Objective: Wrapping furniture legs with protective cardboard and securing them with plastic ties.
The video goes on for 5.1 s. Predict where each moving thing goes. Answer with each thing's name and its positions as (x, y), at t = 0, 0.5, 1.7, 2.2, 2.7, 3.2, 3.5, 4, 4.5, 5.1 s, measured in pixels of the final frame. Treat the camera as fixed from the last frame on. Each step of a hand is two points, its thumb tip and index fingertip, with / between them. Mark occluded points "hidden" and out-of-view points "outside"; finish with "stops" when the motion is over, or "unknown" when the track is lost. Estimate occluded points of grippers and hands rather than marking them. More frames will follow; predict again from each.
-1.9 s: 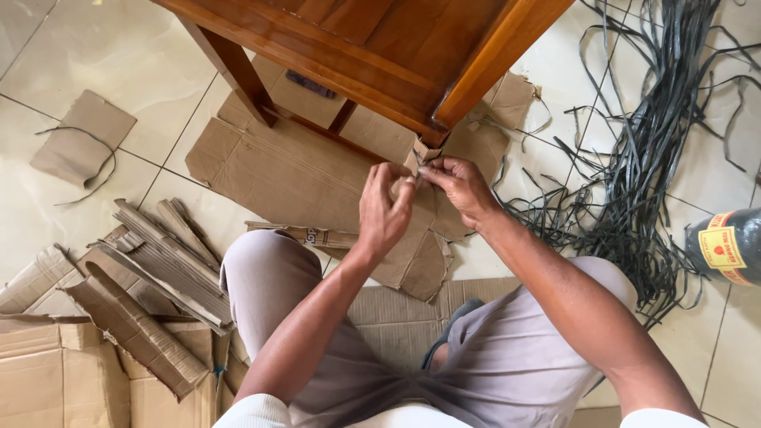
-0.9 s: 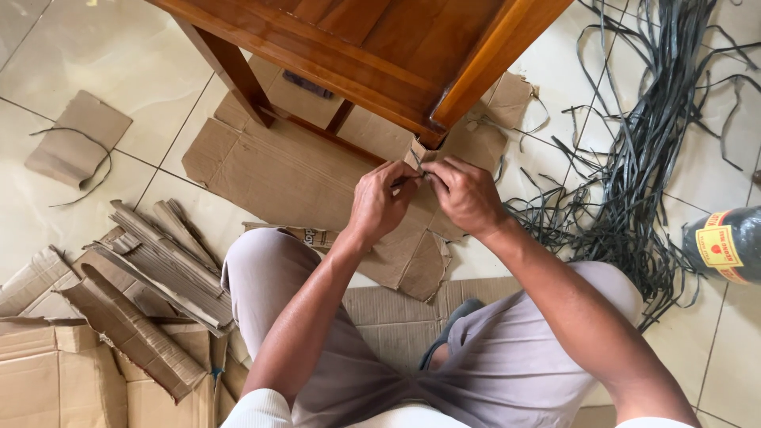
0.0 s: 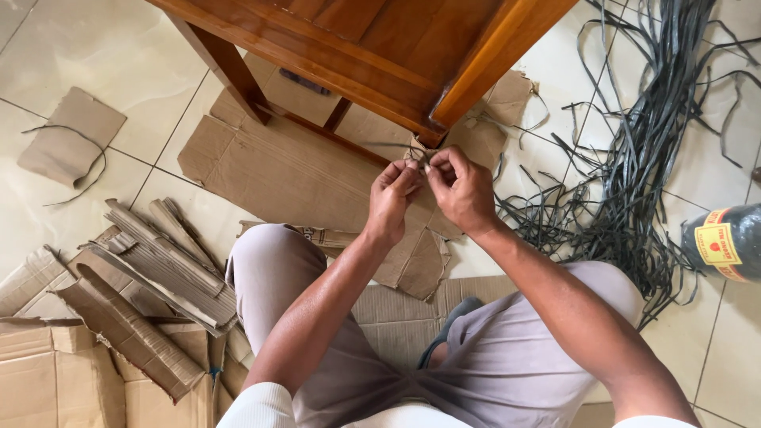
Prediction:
left hand: (411, 165)/(414, 166) (406, 184)/(412, 160) (398, 168)/(391, 169) (398, 172)/(395, 168) (407, 181)/(412, 172) (409, 175)/(412, 159) (413, 176)/(423, 156) (416, 173)/(416, 162) stops
right hand: (428, 166)/(434, 163) (430, 173)/(428, 165) (448, 155)/(448, 152) (451, 156)/(451, 151) (429, 172)/(422, 163) (424, 172)/(425, 164) stops

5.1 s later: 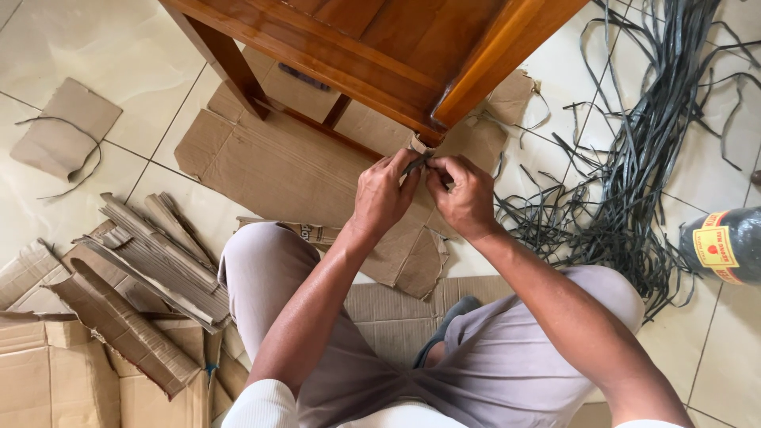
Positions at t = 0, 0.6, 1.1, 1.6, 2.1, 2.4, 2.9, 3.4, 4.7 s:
left hand: (418, 168)/(416, 160) (418, 166)/(419, 166) (410, 154)/(408, 156) (402, 149)/(403, 150) (409, 151)/(409, 151) (421, 157)/(419, 156) (417, 156)/(417, 154) (417, 160)/(410, 148) (458, 249)/(456, 233)
right hand: (430, 172)/(432, 163) (428, 177)/(422, 171) (434, 173)/(435, 168) (439, 175)/(439, 171) (434, 175)/(441, 173) (433, 177)/(438, 172) (430, 177)/(437, 173) (430, 177)/(437, 174) (517, 229)/(524, 221)

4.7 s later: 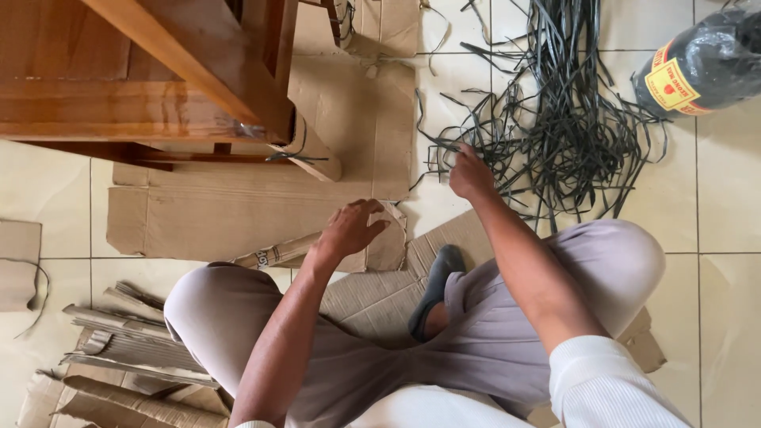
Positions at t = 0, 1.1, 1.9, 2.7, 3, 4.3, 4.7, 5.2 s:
black plastic tie: (445, 144) (360, 161) (332, 179) (280, 128) (282, 140) (306, 173) stops
left hand: (386, 224)/(380, 208) (353, 176)/(330, 149) (298, 197)/(297, 192) (275, 143)/(269, 119) (271, 147)/(276, 144) (299, 177)/(301, 179) (305, 172)/(309, 176) (313, 174)/(316, 178)
right hand: (452, 170)/(456, 158) (374, 168)/(369, 160) (366, 165)/(371, 158) (306, 111)/(303, 80) (298, 114)/(295, 87) (316, 176)/(316, 181) (308, 191)/(311, 194) (303, 169)/(308, 167)

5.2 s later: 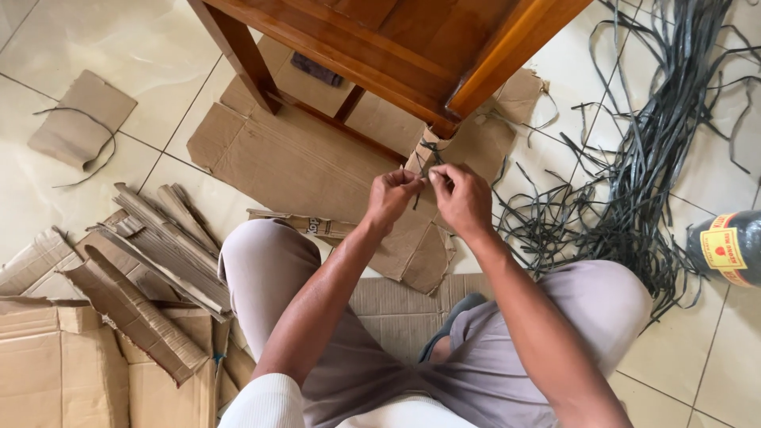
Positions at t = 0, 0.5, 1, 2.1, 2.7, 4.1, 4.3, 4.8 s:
black plastic tie: (422, 176) (423, 176) (425, 171) (427, 166) (427, 164) (432, 160) stops
left hand: (423, 179)/(423, 184) (420, 186)/(420, 179) (420, 182)/(419, 176) (421, 164)/(414, 170) (416, 162)/(419, 166) (416, 169)/(413, 165) (412, 167)/(408, 166) (405, 162)/(400, 163)
right hand: (433, 172)/(435, 173) (426, 170)/(431, 171) (430, 176)/(427, 164) (429, 174)/(429, 167) (430, 170)/(432, 167) (442, 162)/(447, 162) (447, 157)/(452, 157) (451, 159)/(452, 156)

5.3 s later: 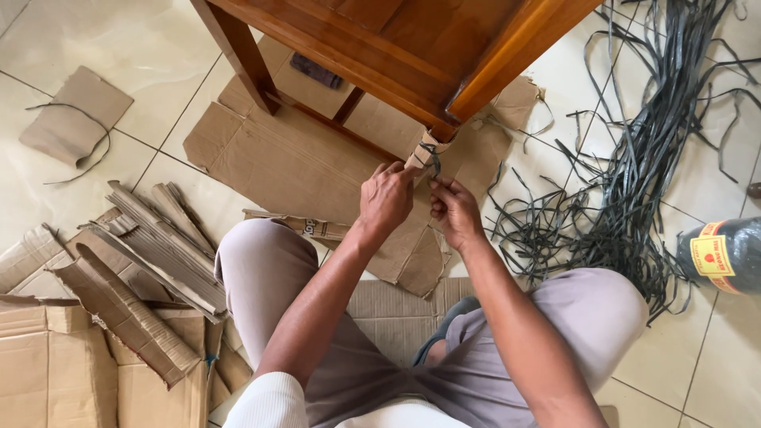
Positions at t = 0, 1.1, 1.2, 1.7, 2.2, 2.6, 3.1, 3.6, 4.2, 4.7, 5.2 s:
left hand: (410, 181)/(421, 168) (420, 174)/(416, 179) (411, 158)/(417, 163) (420, 170)/(417, 167) (420, 171)/(419, 170) (420, 170)/(418, 169) (421, 175)/(417, 173) (418, 175)/(419, 166) (422, 173)/(420, 168) (415, 168)/(417, 163) (413, 169)/(414, 161)

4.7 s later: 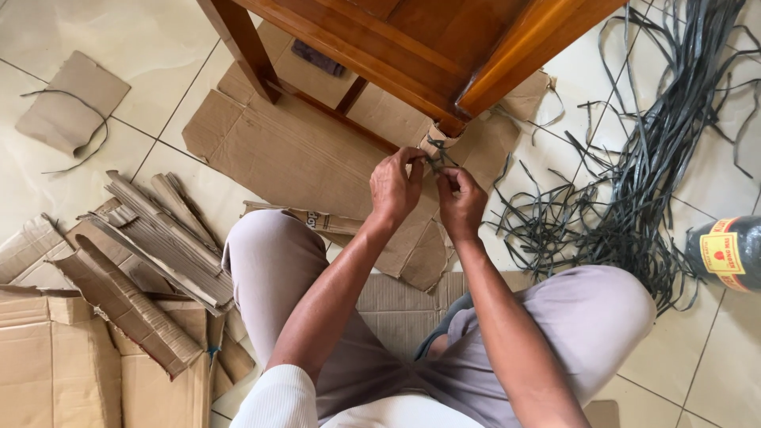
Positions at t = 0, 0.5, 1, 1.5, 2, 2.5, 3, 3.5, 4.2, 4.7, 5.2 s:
black plastic tie: (434, 162) (431, 163) (433, 163) (433, 161) (429, 158) (423, 143) stops
black plastic tie: hidden hidden hidden hidden hidden hidden hidden (523, 219) (523, 193) (509, 178) (455, 195)
left hand: (420, 160)/(421, 155) (417, 161)/(419, 154) (430, 165)/(429, 168) (433, 164)/(427, 169) (439, 166)/(424, 166) (446, 199)/(434, 201) (457, 237)/(454, 234) (454, 234)/(451, 231) (456, 229)/(453, 226) (457, 214)/(457, 208) (441, 194)/(438, 202)
right hand: (440, 174)/(442, 171) (434, 181)/(435, 180) (432, 185)/(430, 185) (435, 188)/(432, 188) (435, 202)/(435, 206) (460, 221)/(463, 219) (506, 226)/(516, 224) (539, 220)/(537, 217) (531, 200)/(530, 201) (510, 188)/(509, 185) (466, 197)/(465, 198)

